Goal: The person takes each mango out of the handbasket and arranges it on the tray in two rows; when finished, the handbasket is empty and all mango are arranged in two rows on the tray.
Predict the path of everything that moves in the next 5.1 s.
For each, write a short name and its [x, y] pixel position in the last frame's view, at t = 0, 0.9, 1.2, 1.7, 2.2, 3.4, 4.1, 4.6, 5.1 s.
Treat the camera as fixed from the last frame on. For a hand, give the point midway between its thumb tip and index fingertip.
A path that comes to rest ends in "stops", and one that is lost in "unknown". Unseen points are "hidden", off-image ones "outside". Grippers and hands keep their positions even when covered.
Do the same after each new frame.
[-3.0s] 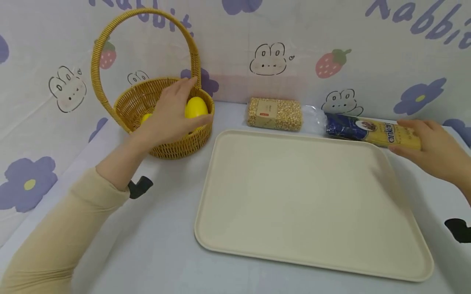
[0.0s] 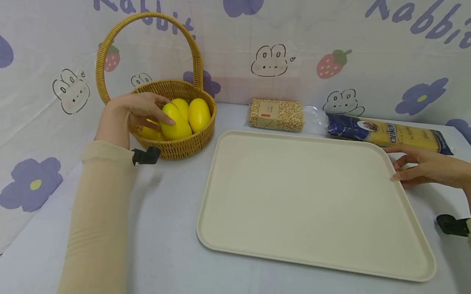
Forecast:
yellow mango: [176, 122] [176, 103] [191, 90] [219, 80] [255, 85] [319, 145] [314, 155] stops
left hand: [186, 116] [185, 95] [195, 84] [217, 73] [248, 78] [314, 130] [307, 140] [303, 139] [302, 140]

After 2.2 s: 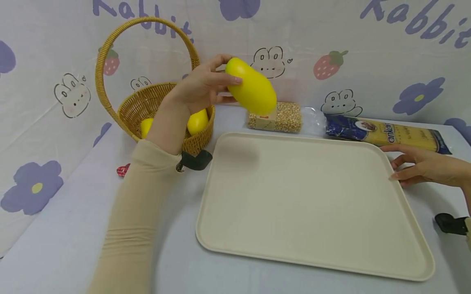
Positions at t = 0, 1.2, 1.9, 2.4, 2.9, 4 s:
yellow mango: [252, 87] [317, 145] [312, 156] [310, 156] stops
left hand: [245, 80] [312, 130] [305, 141] [301, 140] [300, 141] [288, 125]

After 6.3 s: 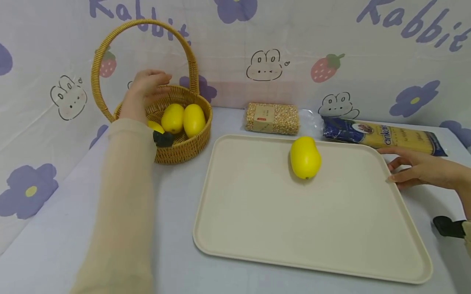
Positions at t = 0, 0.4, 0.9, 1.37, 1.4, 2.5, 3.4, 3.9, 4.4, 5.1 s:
yellow mango: [173, 118] [173, 118] [173, 118] [173, 119] [173, 119] [171, 107] [202, 86] [219, 92] [235, 98] [257, 114]
left hand: [180, 80] [183, 91] [188, 104] [189, 108] [189, 108] [188, 101] [216, 82] [232, 87] [246, 91] [266, 107]

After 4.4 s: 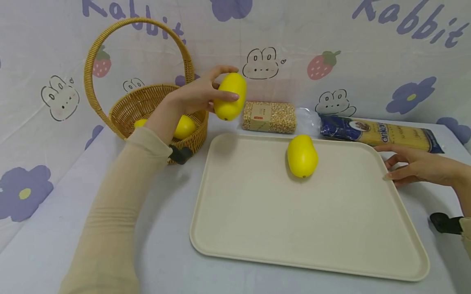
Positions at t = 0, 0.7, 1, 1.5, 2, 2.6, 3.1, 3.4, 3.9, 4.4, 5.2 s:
yellow mango: [230, 96] [253, 112] [262, 123] [270, 137] [271, 145] [269, 150] stops
left hand: [242, 89] [263, 106] [271, 115] [279, 128] [281, 135] [279, 139] [278, 141] [278, 140] [277, 137] [276, 119] [228, 76]

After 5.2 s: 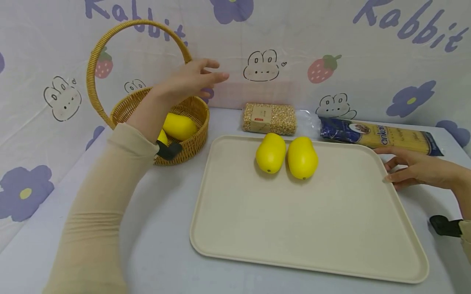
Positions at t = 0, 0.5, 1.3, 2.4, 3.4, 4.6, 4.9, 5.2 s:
yellow mango: [180, 127] [180, 127] [180, 127] [180, 127] [183, 124] [204, 83] [228, 83] [251, 91]
left hand: [229, 78] [198, 71] [188, 94] [192, 117] [192, 118] [210, 81] [232, 80] [253, 87]

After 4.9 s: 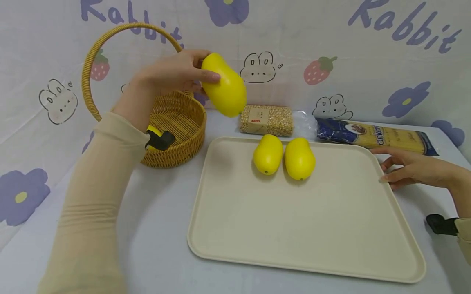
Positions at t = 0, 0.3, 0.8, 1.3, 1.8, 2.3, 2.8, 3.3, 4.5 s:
yellow mango: [224, 85] [247, 93] [272, 115] [292, 146] [305, 180] [310, 207] [308, 218] stops
left hand: [228, 82] [250, 89] [272, 109] [291, 135] [302, 166] [305, 190] [304, 199] [305, 202] [302, 194]

